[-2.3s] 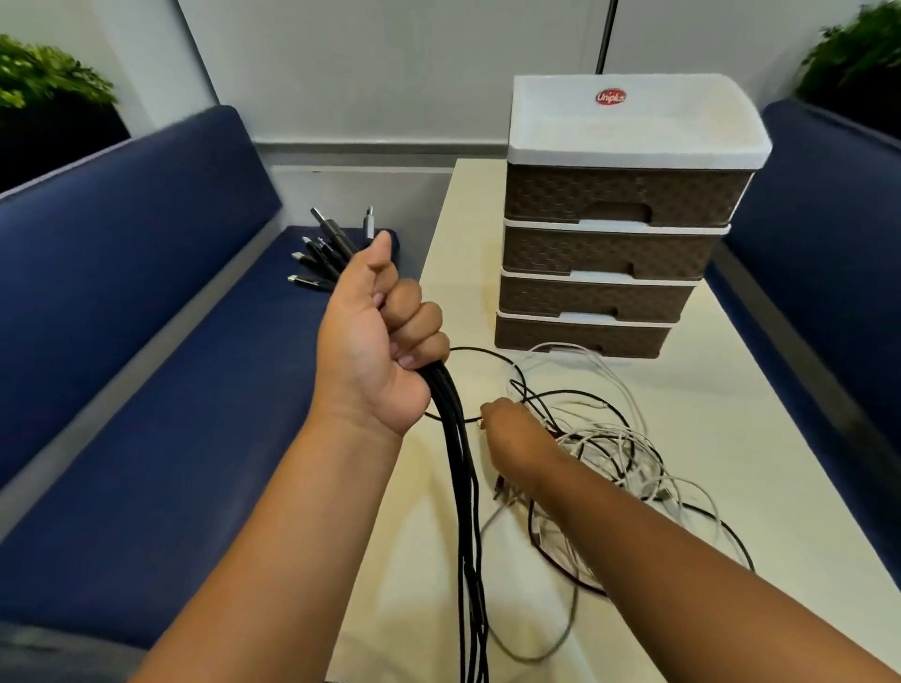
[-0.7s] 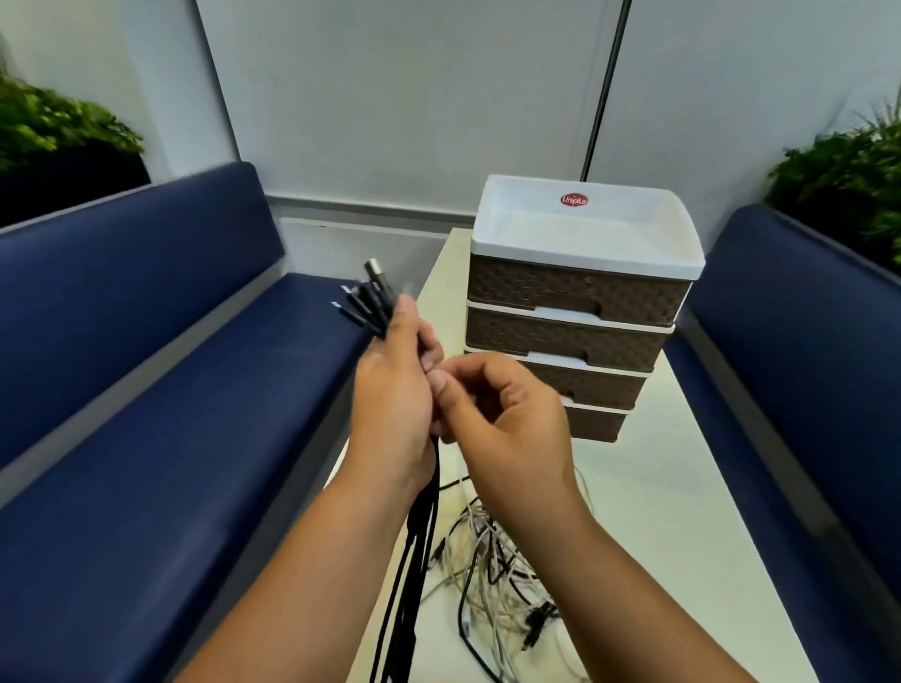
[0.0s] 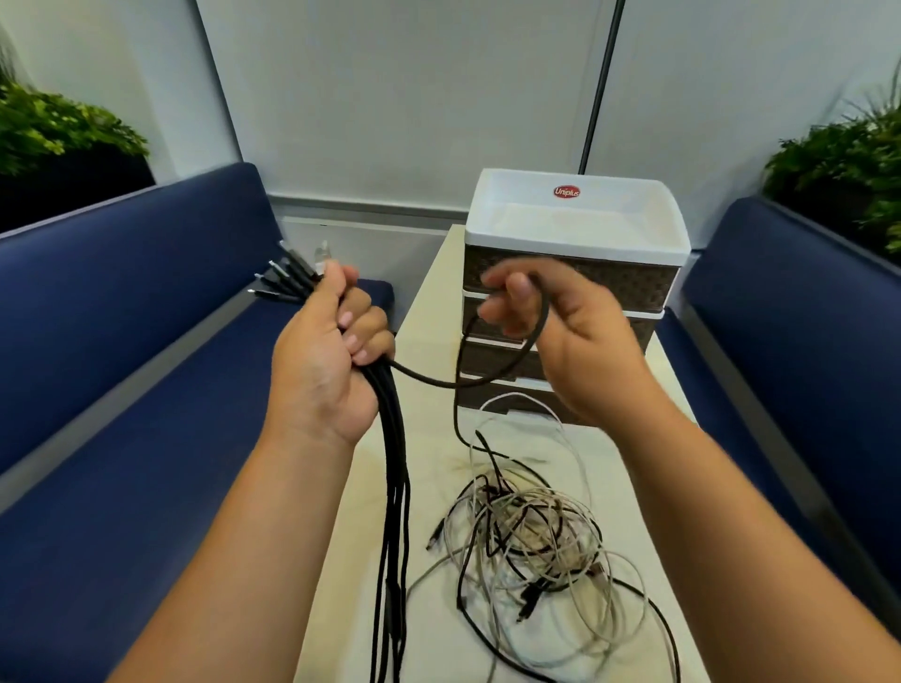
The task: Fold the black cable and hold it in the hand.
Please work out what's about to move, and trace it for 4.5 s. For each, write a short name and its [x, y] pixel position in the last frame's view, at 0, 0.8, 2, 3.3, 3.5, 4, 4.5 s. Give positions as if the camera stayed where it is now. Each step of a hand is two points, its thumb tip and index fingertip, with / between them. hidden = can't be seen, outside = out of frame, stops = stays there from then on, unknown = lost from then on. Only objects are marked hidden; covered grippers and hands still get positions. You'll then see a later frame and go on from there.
bundle of black cables: [389, 401] [369, 409] [343, 534] outside outside outside outside
black cable with silver USB plug: [535, 324] [437, 360] [783, 198] outside hidden hidden hidden
left hand: [342, 263]/[361, 275] [369, 239]/[394, 273] [378, 307]/[413, 344] unknown
right hand: [509, 279]/[483, 280] [450, 426]/[453, 439] [852, 234]/[820, 272] outside outside outside outside

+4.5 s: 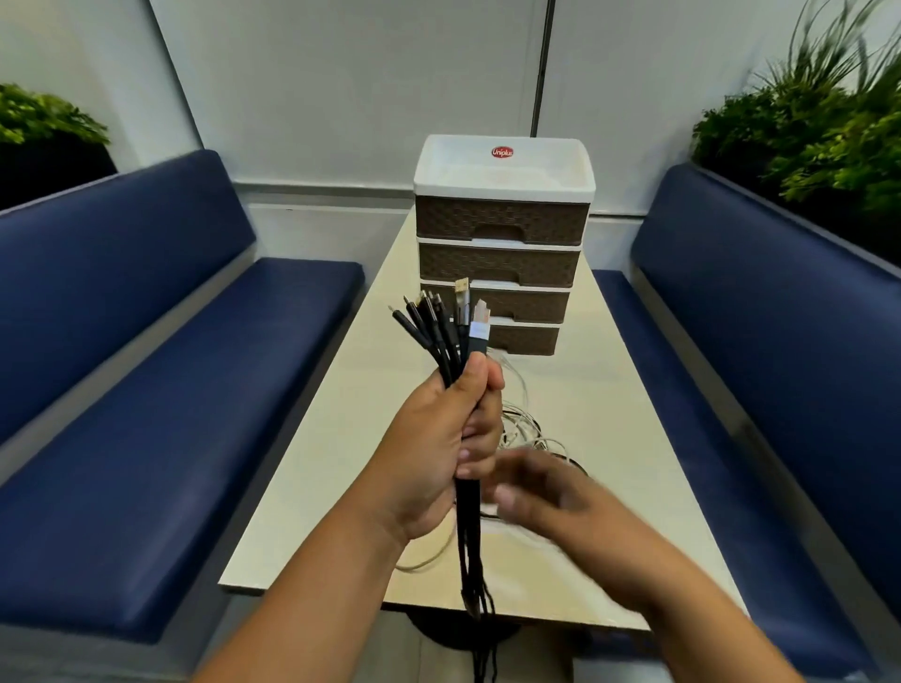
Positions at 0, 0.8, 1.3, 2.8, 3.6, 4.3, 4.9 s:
bundle of black cables: [469, 507] [472, 481] [384, 413] [354, 370] [401, 380] [429, 390] [435, 385]
thin black cable: [469, 395] [469, 395] [469, 395] [478, 276] [409, 384] [438, 397] [452, 411]
tangle of white cables: [521, 434] [521, 434] [521, 434] [477, 414] stops
left hand: [478, 353]/[498, 383] [491, 333]/[476, 381] [347, 279]/[344, 312] [361, 263]/[352, 283] [402, 265]/[428, 281] [451, 294]/[477, 309] [457, 287]/[462, 310]
right hand: [484, 490]/[474, 467] [506, 262]/[508, 280] [378, 511]/[391, 525] [476, 179]/[461, 201] [417, 411]/[419, 409] [460, 267]/[448, 263] [444, 280]/[448, 260]

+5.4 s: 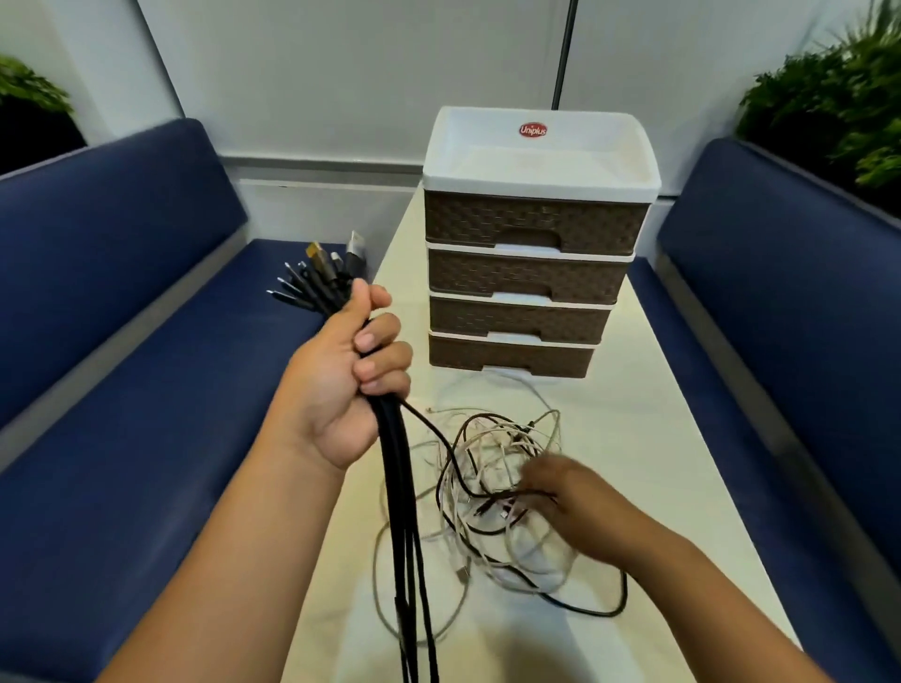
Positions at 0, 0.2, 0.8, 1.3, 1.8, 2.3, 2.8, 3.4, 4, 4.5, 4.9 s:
bundle of black cables: [394, 444] [392, 450] [462, 452] [426, 425] [429, 466] [406, 466] [368, 490] outside outside outside [380, 523]
thin black cable: [507, 494] [559, 438] [626, 431] [564, 420] [611, 429] [699, 419] [547, 575] outside outside hidden hidden
left hand: [365, 280]/[384, 301] [384, 292]/[391, 315] [506, 304]/[509, 345] [431, 249]/[456, 281] [484, 368]/[491, 355] [453, 334]/[461, 358] [458, 362]/[449, 391] [474, 435]/[530, 486] [584, 594]/outside [375, 426]/[289, 569] [309, 304]/[258, 397]
right hand: [527, 504]/[520, 502] [547, 395]/[557, 429] [550, 283]/[547, 240] [508, 394]/[509, 403] [521, 233]/[510, 245] [628, 243]/[611, 252] [581, 361]/[560, 360] [611, 648]/outside outside outside outside

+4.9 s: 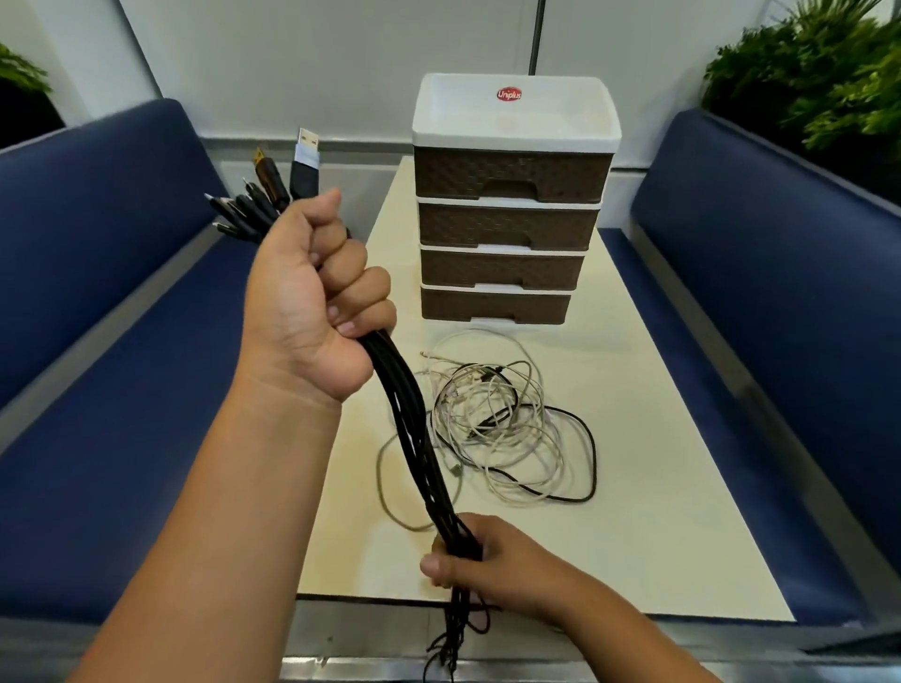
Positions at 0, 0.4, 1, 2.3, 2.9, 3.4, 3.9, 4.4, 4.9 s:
bundle of black cables: [400, 387] [388, 338] [383, 320] [389, 345] [372, 308] [374, 317] [389, 321] [456, 374] [494, 472]
black cable: [574, 500] [574, 500] [528, 500] [444, 272] [455, 213] [503, 131] [509, 169] [526, 242] [534, 351]
tangle of white cables: [489, 418] [489, 418] [487, 422] [503, 397] stops
left hand: [343, 201]/[310, 266] [354, 193]/[326, 243] [378, 196]/[349, 230] [428, 229]/[428, 251] [395, 166]/[370, 193] [385, 180]/[365, 210] [395, 175]/[375, 208] [465, 189]/[465, 227] [473, 254]/[491, 300]
right hand: [417, 564]/[438, 567] [472, 363]/[465, 368] [474, 362]/[465, 364] [411, 202]/[418, 233] [472, 337]/[485, 356] [534, 162]/[516, 189] [610, 219]/[596, 229] [602, 388]/[602, 364] [574, 647]/[588, 636]

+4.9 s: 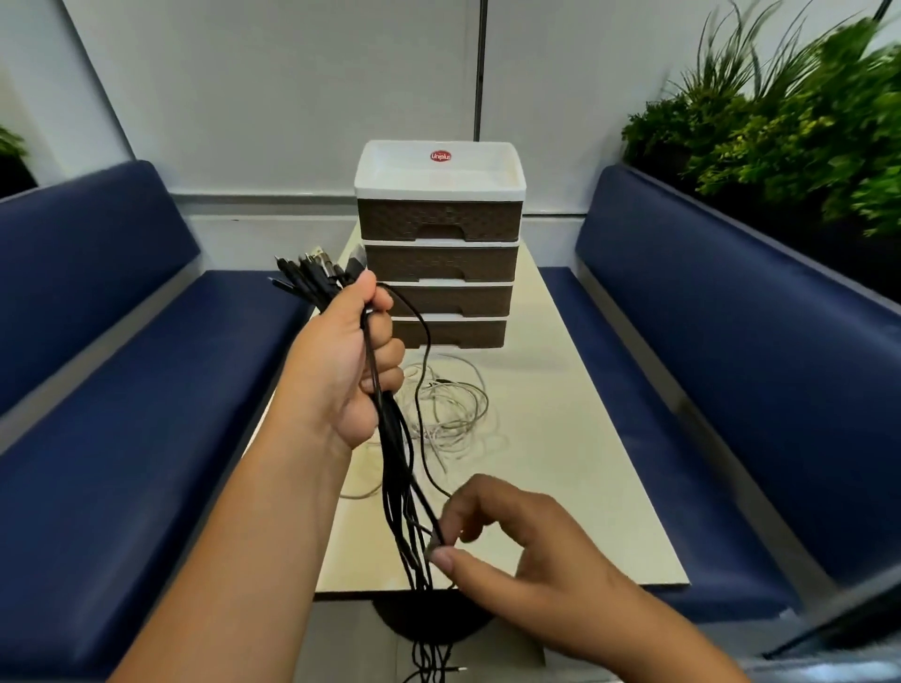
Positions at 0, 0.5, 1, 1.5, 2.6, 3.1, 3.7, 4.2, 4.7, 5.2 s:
bundle of black cables: [391, 437] [409, 526] [435, 543] [466, 543] [415, 529] [424, 528] [416, 536] [424, 523] [426, 510] [410, 492]
black cable: [424, 345] [473, 375] outside [540, 655] [480, 647] outside [493, 607] [556, 623] outside outside
left hand: [371, 273]/[381, 304] [422, 385]/[424, 411] [425, 356]/[457, 425] [463, 362]/[471, 428] [374, 353]/[376, 414] [373, 344]/[374, 406] [370, 353]/[371, 414] [382, 346]/[379, 405] [397, 324]/[393, 386] [378, 325]/[377, 381]
right hand: [436, 548]/[443, 535] [612, 418]/[569, 382] [555, 364]/[577, 453] [463, 443]/[466, 503] [474, 611]/[470, 611] [503, 670]/[445, 654] [540, 463]/[533, 455] [577, 478]/[566, 477] [511, 584]/[496, 587] [384, 573]/[413, 593]

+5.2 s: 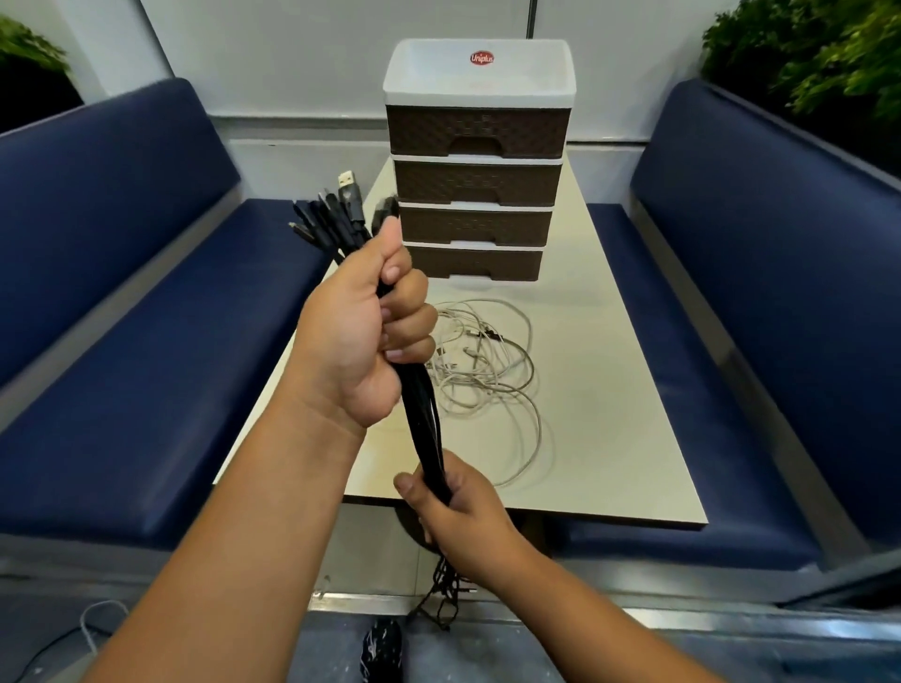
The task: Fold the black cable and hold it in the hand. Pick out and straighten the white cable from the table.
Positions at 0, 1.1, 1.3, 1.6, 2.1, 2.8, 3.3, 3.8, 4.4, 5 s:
bundle of black cables: [420, 401] [351, 301] [369, 292] [373, 282] [358, 255] [350, 246] [361, 246] [386, 261] [377, 244] [363, 230]
white USB cable: [528, 380] [480, 294] [457, 258] [405, 203] [406, 285] [470, 158] [479, 80] [424, 102] [437, 71] [423, 48]
tangle of white cables: [479, 363] [479, 363] [479, 363] [479, 363] [479, 363] [454, 291] [451, 282] [443, 289] [456, 347] [460, 337]
left hand: [389, 222]/[384, 279] [334, 173]/[331, 198] [364, 152]/[394, 181] [389, 149]/[420, 182] [324, 136]/[331, 175] [306, 130]/[312, 162] [320, 131]/[326, 162] [420, 155]/[426, 169] [383, 124]/[391, 139] [351, 105]/[358, 117]
right hand: [395, 479]/[422, 499] [489, 295]/[481, 303] [455, 221]/[446, 228] [408, 205]/[400, 210] [440, 341]/[443, 353] [484, 174]/[471, 182] [476, 79]/[462, 81] [401, 93]/[389, 92] [433, 305]/[431, 303] [424, 259]/[423, 265]

